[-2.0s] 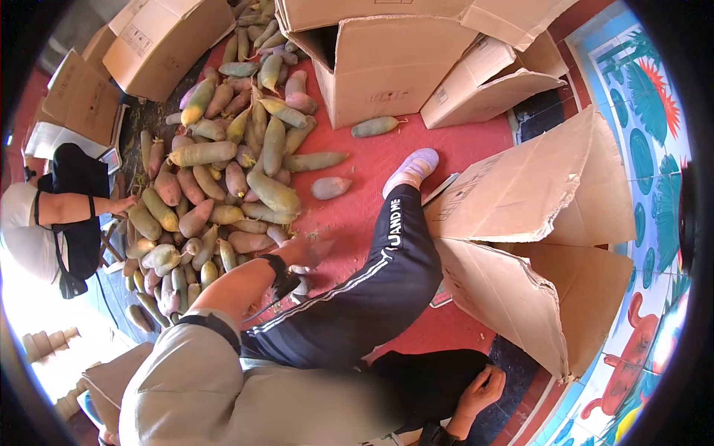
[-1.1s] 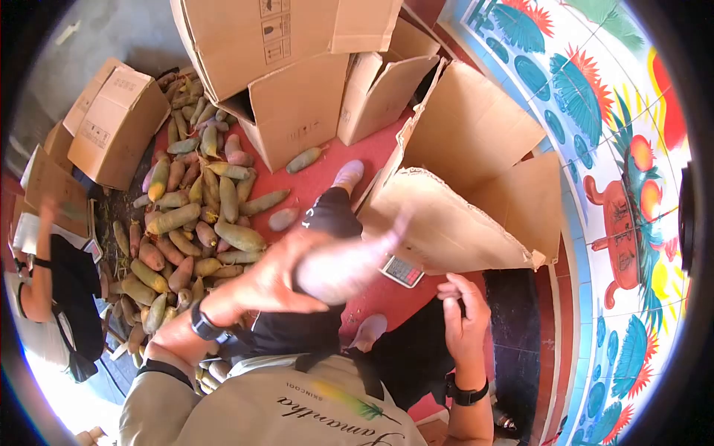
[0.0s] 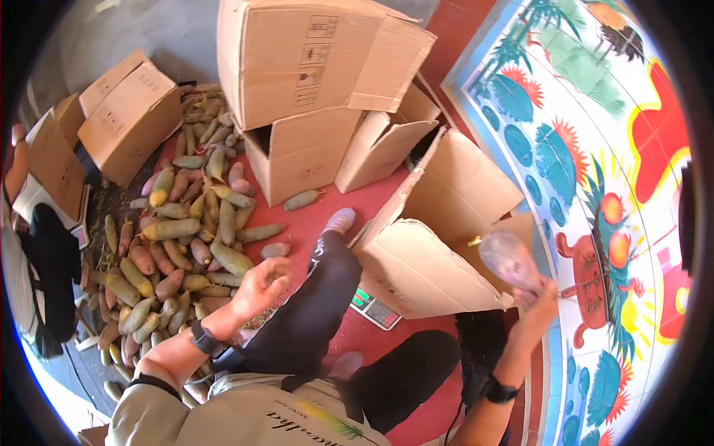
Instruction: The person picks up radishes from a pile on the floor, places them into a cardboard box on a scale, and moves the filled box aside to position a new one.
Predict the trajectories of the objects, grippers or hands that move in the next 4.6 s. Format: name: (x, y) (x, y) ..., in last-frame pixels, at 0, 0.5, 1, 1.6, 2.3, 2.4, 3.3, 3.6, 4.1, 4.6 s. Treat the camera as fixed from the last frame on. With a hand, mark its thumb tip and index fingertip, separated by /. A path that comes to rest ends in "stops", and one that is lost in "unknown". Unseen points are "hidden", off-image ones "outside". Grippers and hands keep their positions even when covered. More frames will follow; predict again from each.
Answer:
open cardboard box with torn flap: (441, 232) (441, 232) (441, 232) (441, 232) (441, 232) (441, 232) (446, 233) (444, 228) (446, 235) (491, 315)
left hand: (288, 279)/(289, 264) (273, 274)/(277, 263) (281, 273)/(283, 260) (245, 306)/(245, 298) (248, 298)/(251, 295) (261, 289)/(263, 286) (409, 171)/(401, 168) (409, 179)/(397, 179) (401, 199)/(395, 208) (484, 261)/(474, 264)
right hand: (552, 282)/(536, 276) (500, 258)/(496, 261) (476, 321)/(495, 310) (445, 341)/(459, 330) (439, 336)/(450, 327) (442, 335)/(453, 325) (518, 269)/(519, 273) (515, 270)/(511, 274) (509, 294)/(502, 300) (512, 397)/(500, 400)

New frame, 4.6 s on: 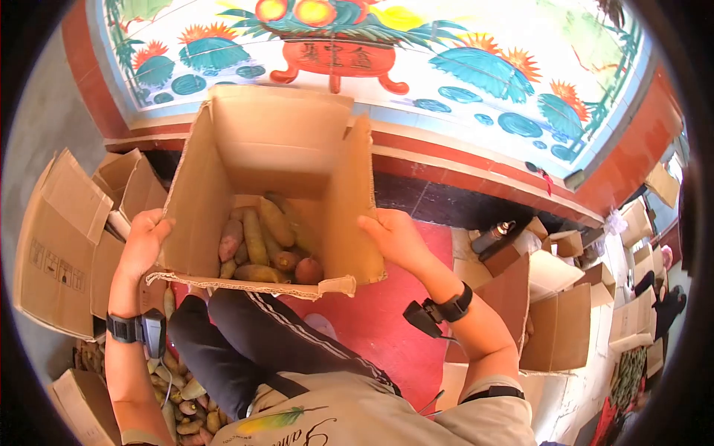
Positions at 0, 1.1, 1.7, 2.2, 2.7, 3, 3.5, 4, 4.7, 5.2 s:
open cardboard box with torn flap: (277, 198) (436, 256) (421, 256) (421, 256) (423, 256) (429, 253) (461, 250) (467, 261) stops
open brown cardboard box: (541, 314) (541, 314) (541, 314) (541, 314) (541, 314) (541, 314) (541, 314) (541, 314) (541, 314) (530, 331)
left hand: (170, 222)/(174, 230) (200, 272)/(201, 266) (188, 303)/(174, 287) (185, 307)/(171, 294) (188, 305)/(174, 292) (188, 303)/(176, 290) (188, 305)/(176, 293) (191, 308)/(176, 295) (196, 301)/(185, 290) (198, 298)/(188, 286)
right hand: (360, 219)/(365, 229) (468, 240)/(477, 239) (295, 183)/(308, 181) (329, 265)/(336, 265) (353, 289)/(356, 291) (362, 280)/(364, 281) (398, 268)/(403, 269) (392, 273)/(396, 273) (414, 341)/(418, 337) (471, 341)/(476, 330)

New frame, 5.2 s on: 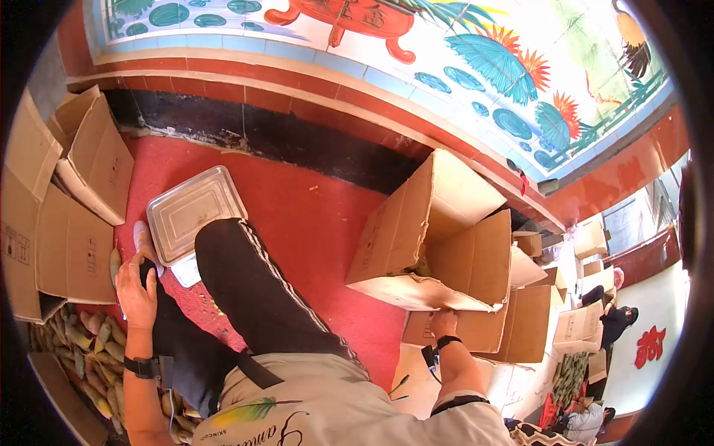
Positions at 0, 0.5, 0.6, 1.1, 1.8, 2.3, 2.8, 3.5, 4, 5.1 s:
open brown cardboard box: (496, 323) (491, 319) (491, 317) (487, 337) (488, 335) (489, 339) (485, 335) (485, 335) hidden hidden
left hand: (150, 270)/(137, 255) (153, 266)/(144, 253) (153, 266)/(144, 253) (155, 263)/(147, 251) (151, 271)/(143, 260) (153, 269)/(145, 260) (152, 272)/(144, 263) (145, 278)/(138, 274) (150, 281)/(141, 281) unknown
right hand: (433, 325)/(438, 314) (429, 329)/(432, 328) (430, 328)/(432, 329) (454, 367)/(457, 368) (432, 323)/(436, 317) (435, 324)/(438, 318) (370, 305)/(371, 302) (349, 274)/(352, 274) (361, 279)/(364, 270) (209, 238)/(206, 231)

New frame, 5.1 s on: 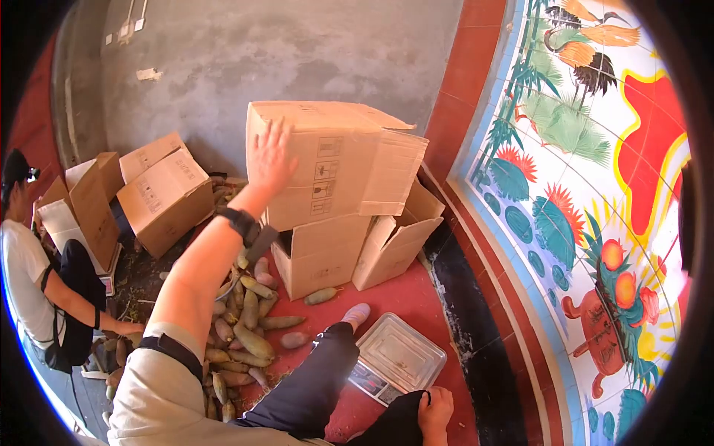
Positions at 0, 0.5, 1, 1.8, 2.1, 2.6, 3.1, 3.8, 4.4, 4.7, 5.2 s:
empty cardboard box with printed symbols: (326, 162) (327, 165) (307, 171) (279, 171) (269, 175) (247, 181) (248, 178) (474, 289) (455, 310) (452, 312) (439, 309)
left hand: (294, 160)/(290, 127) (265, 175)/(260, 157) (244, 208)/(235, 195) (234, 203)/(213, 179) (251, 149)/(237, 128) (209, 141)/(200, 131) (158, 88)/(160, 82) (491, 236)/(486, 222) (485, 329)/(477, 326) (471, 342)/(463, 342) (397, 353)/(398, 338)
right hand: (425, 396)/(429, 392) (426, 395)/(429, 392) (428, 396)/(431, 393) (428, 397)/(431, 394) (430, 397)/(432, 395) (430, 397)/(433, 396) (428, 393)/(431, 392) (471, 394)/(437, 390) (489, 370)/(465, 366) (479, 375)/(463, 371) (479, 377)/(498, 365)

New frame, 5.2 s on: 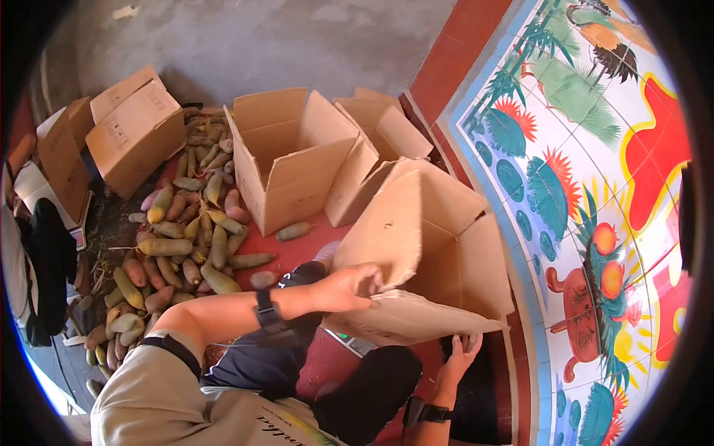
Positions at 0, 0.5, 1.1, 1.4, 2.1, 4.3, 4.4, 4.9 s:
empty cardboard box with printed symbols: (422, 259) (414, 268) (423, 269) (423, 268) (426, 277) stops
left hand: (374, 307)/(376, 289) (346, 305)/(359, 265) (352, 269)/(356, 249) (355, 282)/(360, 266) (342, 281)/(349, 269) unknown
right hand: (458, 339)/(478, 329) (455, 349)/(465, 347) (447, 344)/(453, 343) (453, 344)/(461, 341) (440, 361)/(452, 354) (401, 358)/(414, 348) stops

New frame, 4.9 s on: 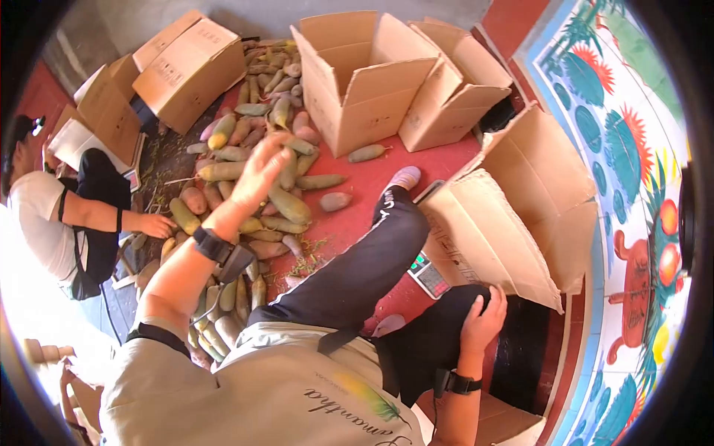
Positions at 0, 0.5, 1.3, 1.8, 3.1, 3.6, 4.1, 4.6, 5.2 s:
long green radish: hidden hidden hidden hidden (517, 148) (497, 205) hidden hidden hidden
left hand: (288, 154)/(286, 134) (217, 259)/(214, 235) (229, 263)/(224, 248) (193, 262)/(193, 256) (458, 84)/(467, 97) (513, 187)/(511, 183) (490, 195)/(487, 192) (334, 207)/(344, 198) (252, 272)/(250, 265)

